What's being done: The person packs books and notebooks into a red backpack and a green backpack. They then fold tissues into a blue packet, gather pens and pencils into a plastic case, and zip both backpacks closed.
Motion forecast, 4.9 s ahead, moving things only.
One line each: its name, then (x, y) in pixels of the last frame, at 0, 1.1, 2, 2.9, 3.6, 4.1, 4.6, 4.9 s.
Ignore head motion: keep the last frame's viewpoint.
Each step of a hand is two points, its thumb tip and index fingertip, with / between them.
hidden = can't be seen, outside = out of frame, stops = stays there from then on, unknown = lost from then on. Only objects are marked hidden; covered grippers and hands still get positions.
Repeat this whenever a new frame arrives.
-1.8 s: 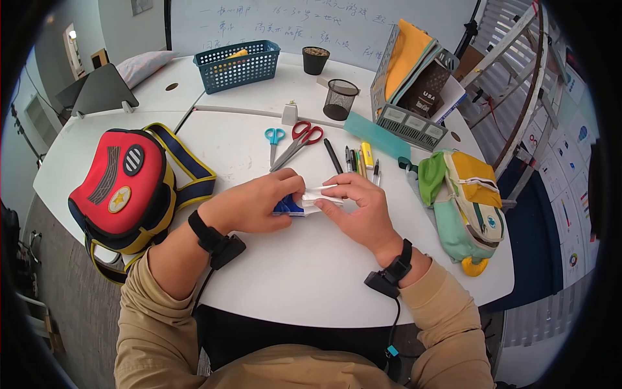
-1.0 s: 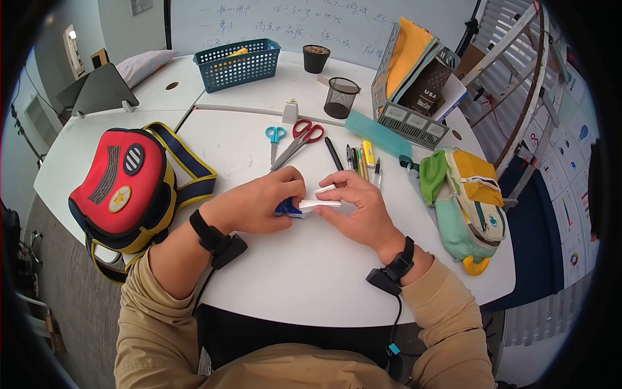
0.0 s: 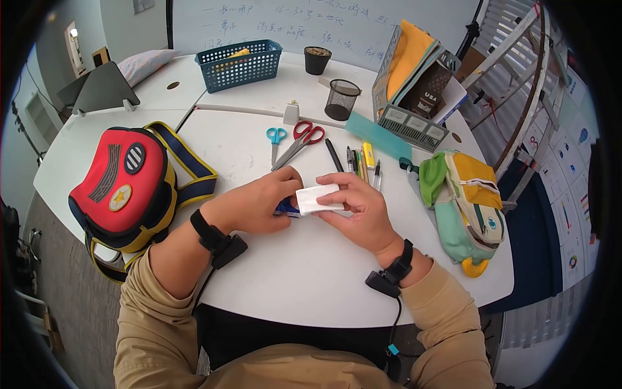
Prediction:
folded white tissues: (318, 198) (325, 187) (320, 208) (326, 205) (326, 206) (326, 210) (326, 211) (326, 204)
left hand: (284, 218)/(297, 200) (288, 222)/(300, 212) (290, 219)/(299, 204) (292, 221)/(303, 209) (290, 221)/(306, 206) (291, 224)/(305, 210) (294, 225)/(308, 200) (294, 220)/(306, 189)
right hand: (318, 216)/(319, 201) (325, 200)/(325, 192) (322, 216)/(322, 211) (320, 214)/(317, 206) (319, 211)/(316, 203) (316, 216)/(314, 210) (321, 215)/(315, 207) (318, 211)/(316, 200)

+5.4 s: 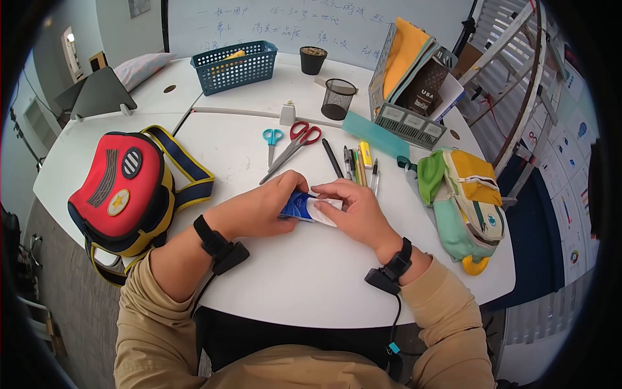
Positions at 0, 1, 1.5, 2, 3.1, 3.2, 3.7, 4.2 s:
blue tissue packet: (296, 206) (301, 207) (297, 192) (298, 191) (300, 185) (301, 185) (308, 194) (310, 192)
folded white tissues: (324, 210) (328, 209) (321, 191) (320, 188) (318, 183) (317, 182) (319, 188) (322, 188)
left hand: (293, 221)/(301, 191) (299, 223)/(307, 193) (293, 210)/(300, 177) (295, 210)/(301, 176) (299, 203)/(306, 169) (300, 201)/(311, 167) (299, 210)/(323, 187) (303, 210)/(321, 180)
right hand: (318, 206)/(315, 196) (318, 201)/(326, 187) (324, 194)/(330, 188) (326, 190)/(328, 192) (326, 187)/(325, 189) (327, 187)/(327, 189) (337, 184)/(337, 187) (339, 184)/(339, 183)

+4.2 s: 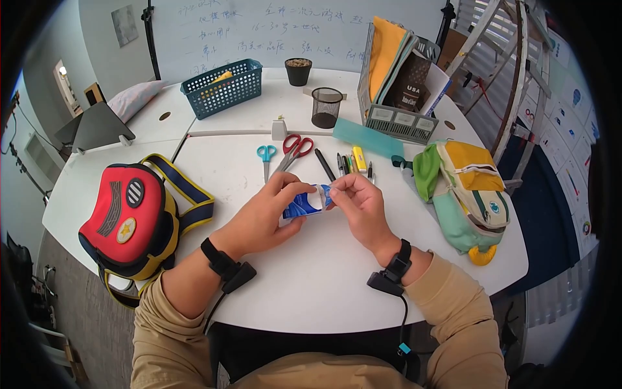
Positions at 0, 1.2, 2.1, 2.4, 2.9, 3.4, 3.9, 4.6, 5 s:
blue tissue packet: (303, 203) (303, 202) (301, 210) (299, 216) (301, 211) stops
folded white tissues: (315, 198) (313, 198) (313, 201) (307, 209) (311, 204) (311, 202) (312, 203) hidden hidden
left hand: (299, 222)/(312, 191) (296, 220)/(311, 204) (295, 228)/(303, 208) (293, 235)/(297, 212) (305, 229)/(301, 190) (305, 210)/(310, 193) (304, 208)/(311, 199) (304, 206)/(312, 191) (306, 213)/(309, 185)
right hand: (330, 193)/(332, 191) (330, 191)/(330, 191) (328, 194)/(330, 193) (322, 202)/(323, 200) (326, 196)/(326, 192) (327, 194)/(329, 191) (327, 196)/(328, 191) (314, 216)/(310, 205) (312, 210)/(313, 193)

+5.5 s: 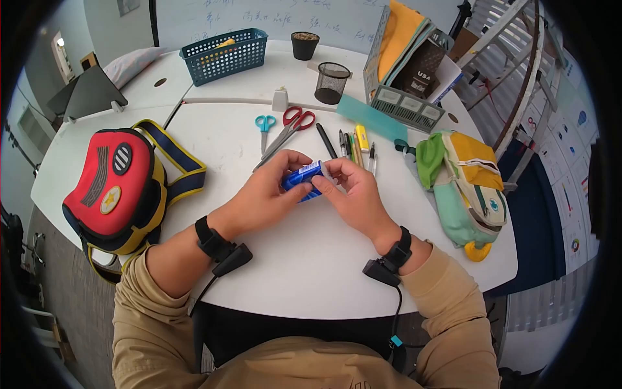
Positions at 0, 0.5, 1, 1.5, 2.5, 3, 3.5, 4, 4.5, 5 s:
blue tissue packet: (305, 180) (302, 182) (306, 175) (332, 135) (322, 74) (322, 80) stops
red-handled scissors: (291, 128) (291, 128) (291, 128) (291, 128) (291, 128) (291, 128) (291, 128) (281, 134) (268, 141) (267, 142)
small light-blue scissors: (264, 129) (264, 129) (264, 129) (264, 129) (264, 129) (264, 129) (264, 129) (264, 129) (256, 120) (249, 115)
left hand: (306, 189)/(305, 160) (304, 178)/(304, 169) (302, 168)/(306, 166) (291, 162)/(285, 151) (287, 168)/(285, 160) (272, 157)/(271, 148) (261, 158)/(250, 144) (262, 157)/(255, 149) (249, 160)/(243, 153) (249, 158)/(242, 150)
right hand: (315, 183)/(317, 173) (311, 188)/(313, 178) (313, 185)/(316, 178) (341, 132)/(339, 139) (323, 70)/(335, 75) (323, 60)/(329, 73) (297, 106)/(306, 101) (285, 124)/(298, 117) (262, 118)/(248, 108) (257, 118)/(255, 106)

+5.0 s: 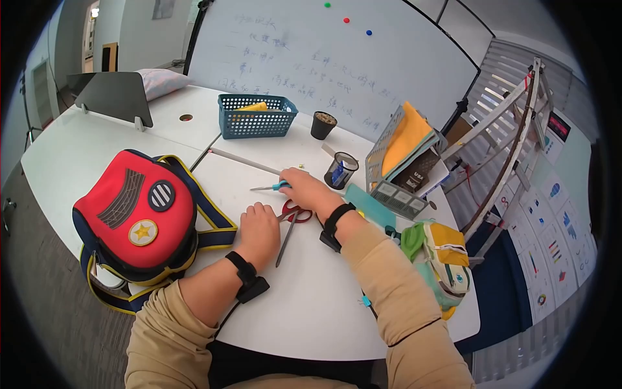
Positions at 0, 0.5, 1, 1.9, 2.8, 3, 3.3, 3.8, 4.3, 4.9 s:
red-handled scissors: (289, 214) (288, 198) (303, 187) (310, 183) (366, 152) (357, 158) (348, 162) stops
small light-blue scissors: (276, 187) (312, 176) (302, 198) (301, 196) (360, 153) (352, 159) (344, 162) stops
black marker pen: (333, 227) (333, 227) (333, 227) (333, 227) (333, 227) (333, 227) (333, 227) (333, 227) (330, 233) (320, 256)
bunch of pens and pencils: (355, 239) (355, 239) (355, 239) (355, 239) (355, 239) (355, 239) (355, 239) (355, 239) (342, 237) (334, 257)
gray pen: (286, 241) (286, 241) (286, 241) (286, 241) (286, 241) (286, 241) (286, 241) (286, 241) (286, 241) (306, 266)
clear pen with black tip: (369, 255) (369, 255) (369, 255) (369, 255) (369, 255) (369, 255) (369, 255) (369, 255) (357, 243) (371, 259)
left hand: (271, 225)/(266, 216) (271, 214)/(267, 208) (288, 202)/(292, 208) (295, 208)/(298, 205) (290, 217)/(285, 207) (290, 218)/(285, 208) (290, 218)/(285, 208) (291, 236)/(280, 223) (305, 247)/(297, 230) (308, 254)/(333, 239)
right hand: (283, 192)/(283, 180) (317, 173)/(313, 177) (306, 196)/(305, 200) (306, 190)/(303, 189) (358, 152)/(366, 154) (351, 158)/(360, 159) (341, 167)/(358, 158) (365, 224)/(376, 227) (341, 257)/(340, 232) (353, 234)/(351, 217)

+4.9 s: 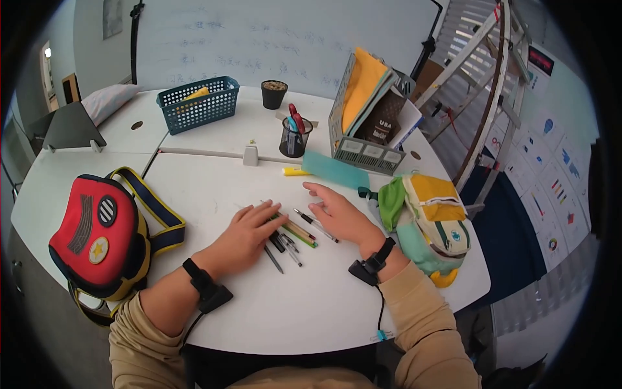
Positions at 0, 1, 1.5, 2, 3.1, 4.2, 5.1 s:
yellow highlighter: (295, 172) (289, 200) (280, 228) (311, 216) hidden hidden hidden
black marker pen: (273, 238) (266, 231) (264, 225) (279, 204) hidden hidden hidden
bunch of pens and pencils: (291, 236) (283, 228) (278, 230) (288, 234) stops
left hand: (263, 238)/(286, 216) (246, 227)/(255, 202) (244, 225)/(255, 214) (257, 217)/(261, 196) (253, 217)/(254, 199) (254, 223)/(257, 208) (259, 224)/(261, 210)
right hand: (312, 206)/(307, 187) (292, 201)/(296, 188) (276, 241)/(280, 219) (300, 219)/(298, 205) (448, 207)/(448, 194) (438, 199)/(438, 194) (412, 231)/(412, 222)

